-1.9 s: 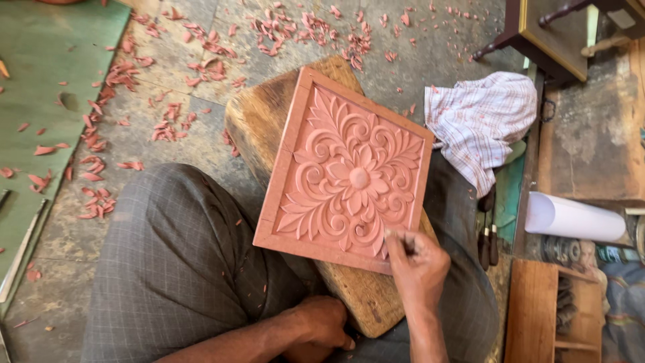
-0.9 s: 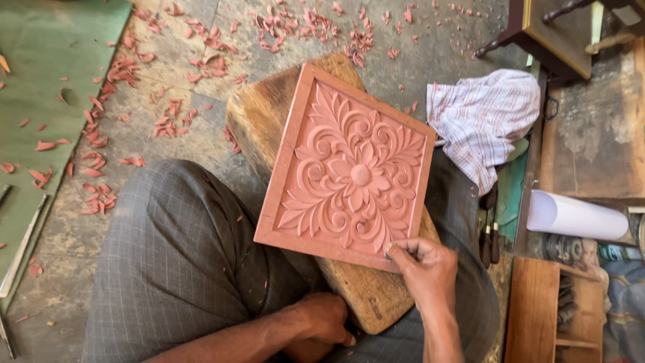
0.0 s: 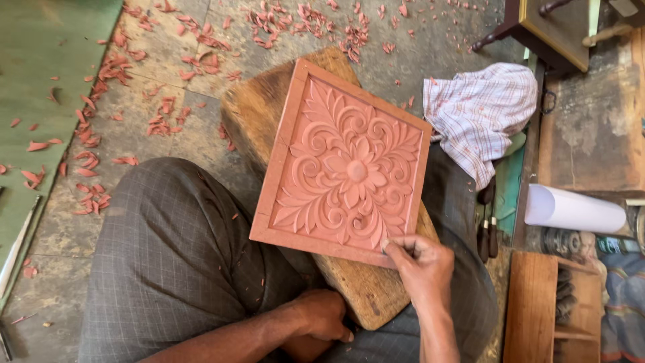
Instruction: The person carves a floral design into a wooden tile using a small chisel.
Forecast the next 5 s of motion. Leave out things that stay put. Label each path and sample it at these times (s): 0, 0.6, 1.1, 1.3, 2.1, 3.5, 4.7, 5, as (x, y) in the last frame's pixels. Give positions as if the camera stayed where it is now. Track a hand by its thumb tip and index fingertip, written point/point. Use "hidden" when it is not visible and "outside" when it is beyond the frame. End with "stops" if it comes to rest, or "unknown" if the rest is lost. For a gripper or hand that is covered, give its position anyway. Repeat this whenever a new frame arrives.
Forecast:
small folded piece of sandpaper: (386, 243) (387, 239) (387, 241) (388, 232) (389, 230) (387, 232) stops

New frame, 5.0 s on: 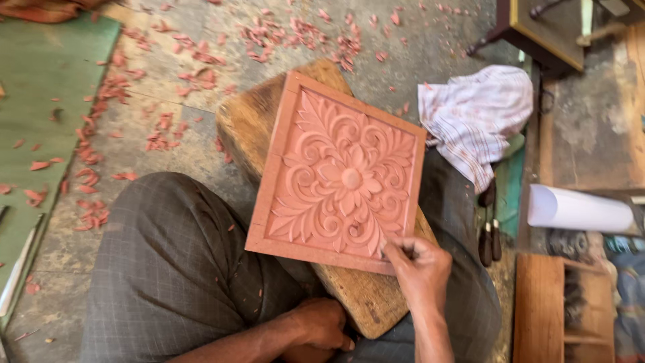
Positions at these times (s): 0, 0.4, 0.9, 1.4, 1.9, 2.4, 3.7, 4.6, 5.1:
carved reddish wooden tile: (348, 176) (348, 176) (348, 176) (348, 176) (355, 174) (373, 168) (359, 165) stops
thick wooden work block: (321, 198) (321, 198) (321, 198) (321, 198) (331, 195) (352, 193) (341, 190) stops
small folded piece of sandpaper: (385, 243) (382, 230) (382, 234) (438, 246) (411, 253) (395, 254) (382, 249) stops
left hand: (350, 351)/(335, 339) (349, 350)/(336, 339) (348, 351)/(333, 339) (332, 339)/(312, 331) (287, 248)/(295, 258) (289, 211)/(296, 224) (217, 107)/(214, 113) (219, 109)/(216, 114) (225, 109)/(222, 115)
right hand: (387, 241)/(389, 237) (386, 233)/(387, 229) (383, 234)/(386, 230) (438, 251)/(444, 244) (412, 254)/(413, 248) (396, 254)/(395, 251) (383, 247)/(384, 244) stops

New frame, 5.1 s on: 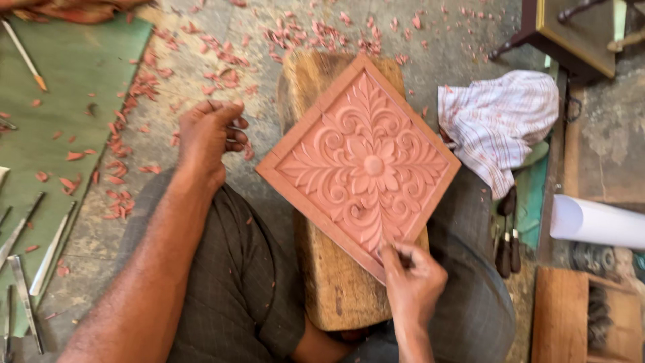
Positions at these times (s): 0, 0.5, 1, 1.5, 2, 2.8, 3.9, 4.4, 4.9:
small folded piece of sandpaper: (385, 245) (386, 246) (378, 247) (384, 252) (382, 254) (384, 243) (382, 254) (413, 249) (410, 267)
right hand: (387, 243)/(389, 240) (387, 249)/(389, 250) (383, 250)/(381, 247) (380, 250)/(380, 248) (381, 251)/(380, 249) (385, 248)/(385, 246) (382, 251)/(383, 249) (407, 255)/(410, 246) (408, 273)/(407, 267)

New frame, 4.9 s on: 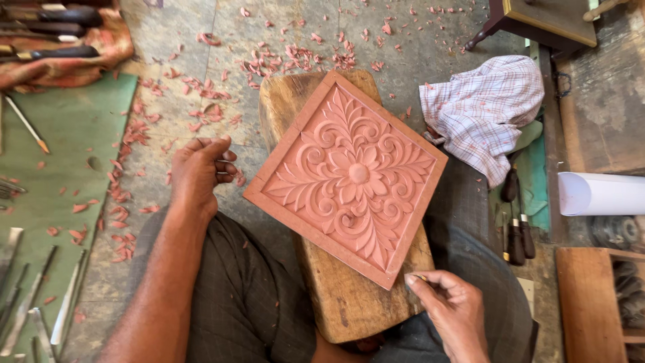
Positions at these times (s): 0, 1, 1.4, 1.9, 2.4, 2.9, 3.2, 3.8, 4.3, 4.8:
small folded piece of sandpaper: (415, 276) (415, 260) (395, 255) (379, 261) (379, 254) (377, 251) (378, 248) (383, 251) (379, 249) (381, 257)
left hand: (226, 140)/(222, 147) (224, 140)/(248, 157) (230, 132)/(256, 156) (237, 134)/(259, 155) (241, 138)/(259, 158) (242, 139)/(260, 159) stops
right hand: (414, 283)/(413, 276) (413, 265)/(412, 256) (396, 257)/(400, 245) (378, 266)/(384, 254) (381, 258)/(383, 248) (383, 255)/(381, 243) (383, 250)/(383, 241) (388, 252)/(385, 245) (386, 256)/(384, 246) (384, 258)/(385, 249)

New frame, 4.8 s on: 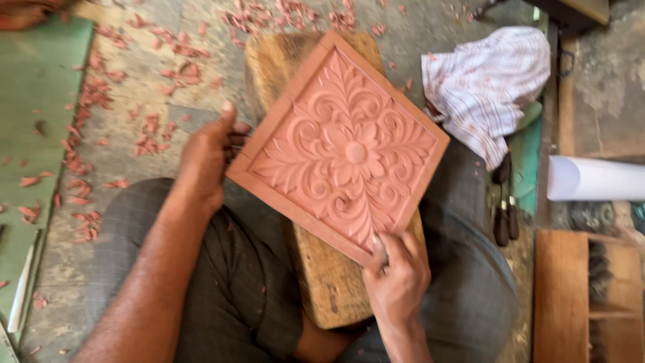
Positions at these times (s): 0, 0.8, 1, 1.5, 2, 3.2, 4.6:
right hand: (380, 243)/(382, 234) (377, 253)/(379, 240) (378, 251)/(383, 240) (378, 257)/(384, 238) (377, 254)/(381, 240) stops

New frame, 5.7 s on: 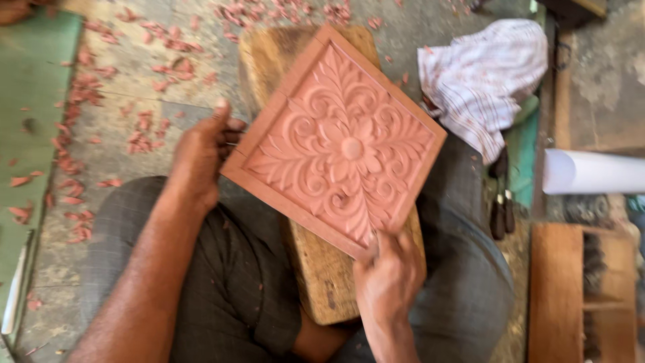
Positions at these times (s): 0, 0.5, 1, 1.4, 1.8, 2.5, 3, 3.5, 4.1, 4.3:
small folded piece of sandpaper: (375, 236) (376, 256) (369, 248) (383, 240) (368, 229) (376, 234) (368, 228) (372, 236) (370, 234) (369, 226)
right hand: (374, 252)/(379, 238) (383, 257)/(381, 248) (371, 248)/(374, 240) (388, 242)/(386, 232) (379, 233)/(374, 219) (386, 235)/(378, 223) (381, 235)/(374, 221) (382, 234)/(374, 224) (376, 232)/(371, 221) (376, 227)/(372, 218)

